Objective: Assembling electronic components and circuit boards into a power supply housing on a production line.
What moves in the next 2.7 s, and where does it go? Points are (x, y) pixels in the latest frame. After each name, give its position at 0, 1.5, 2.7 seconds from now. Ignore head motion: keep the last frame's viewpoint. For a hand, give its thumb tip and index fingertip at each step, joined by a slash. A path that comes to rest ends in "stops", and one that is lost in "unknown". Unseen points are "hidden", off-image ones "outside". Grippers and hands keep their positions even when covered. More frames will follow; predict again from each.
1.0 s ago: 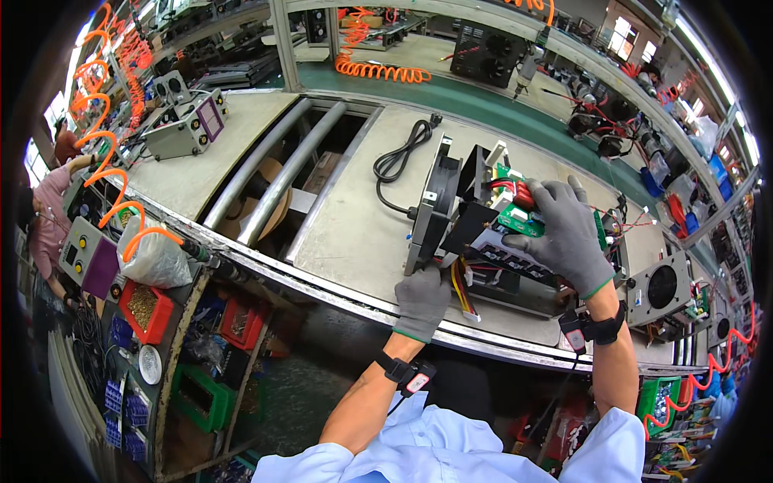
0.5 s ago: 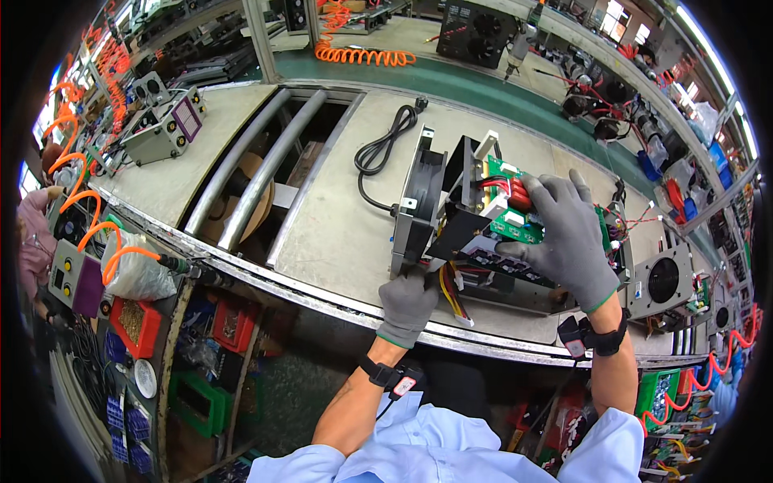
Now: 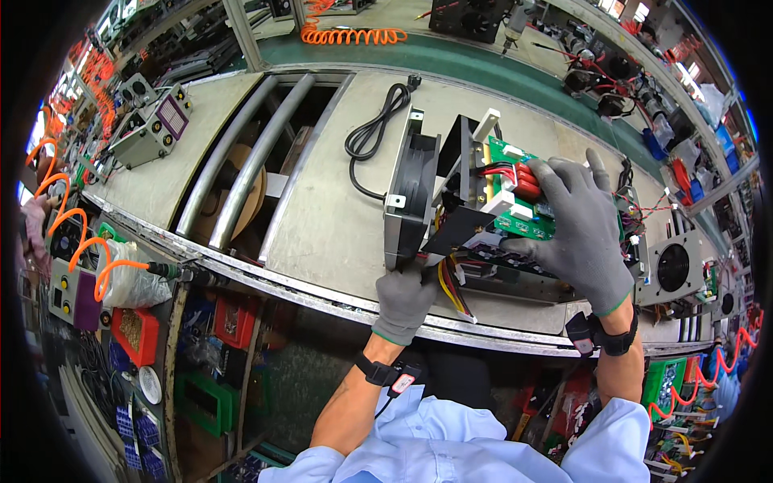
green circuit board assembly with black frame: (527, 208) (537, 224) (507, 218)
left hand: (431, 269)/(424, 271) (419, 300)/(420, 286) (392, 281)/(384, 289)
right hand: (510, 244)/(536, 164) (513, 253)/(541, 181) (486, 382)/(500, 361)

